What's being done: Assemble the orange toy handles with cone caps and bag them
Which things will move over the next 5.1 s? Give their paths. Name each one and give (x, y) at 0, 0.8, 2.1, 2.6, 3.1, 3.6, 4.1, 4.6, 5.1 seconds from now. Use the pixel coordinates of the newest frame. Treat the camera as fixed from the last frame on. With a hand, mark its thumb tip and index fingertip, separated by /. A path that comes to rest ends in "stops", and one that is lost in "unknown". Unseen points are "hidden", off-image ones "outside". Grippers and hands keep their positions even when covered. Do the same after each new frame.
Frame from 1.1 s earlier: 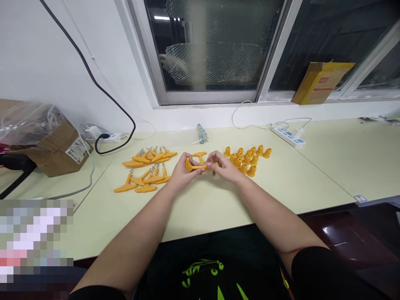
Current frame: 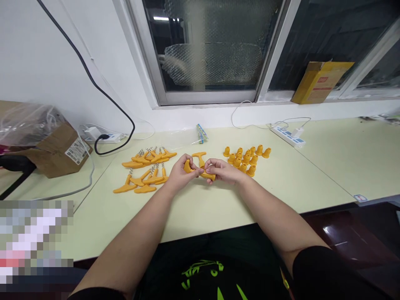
orange T-shaped corkscrew handle: (189, 167) (205, 158) stops
orange cone cap: (209, 176) (213, 166) (210, 166) (210, 166) (210, 166) (210, 166) hidden hidden hidden
orange T-shaped corkscrew handle: hidden hidden (173, 159) (181, 163) (180, 161) (184, 162) (187, 164) (186, 166) (184, 163)
orange cone cap: (226, 152) (226, 152) hidden (226, 153) (220, 155) (214, 158) (210, 164) (207, 168) (207, 164)
left hand: (204, 171)/(191, 166) (181, 159)/(176, 156) (184, 161)/(179, 155) (180, 151)/(188, 155) (191, 159)/(188, 160) (196, 164)/(193, 163) (199, 164)/(196, 165) (203, 170)/(197, 166) (199, 165)/(193, 164)
right hand: (205, 171)/(206, 170) (210, 162)/(210, 160) (217, 158)/(220, 148) (225, 157)/(224, 153) (217, 157)/(216, 152) (214, 164)/(211, 158) (208, 168)/(206, 163) (204, 164)/(207, 167) (205, 169)/(206, 163)

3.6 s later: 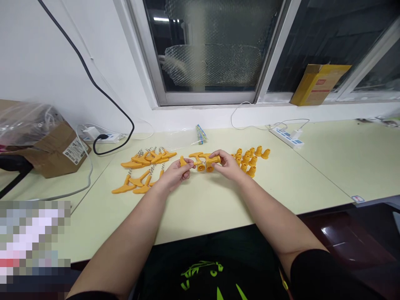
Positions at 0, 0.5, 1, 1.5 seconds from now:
orange cone cap: (214, 159) (209, 165) (206, 169) (206, 165)
left hand: (195, 165)/(192, 164) (199, 165)/(196, 165) (202, 171)/(197, 167) (199, 166)/(193, 165)
right hand: (213, 165)/(210, 159) (207, 169)/(205, 164) (203, 165)/(206, 168) (205, 170)/(205, 164)

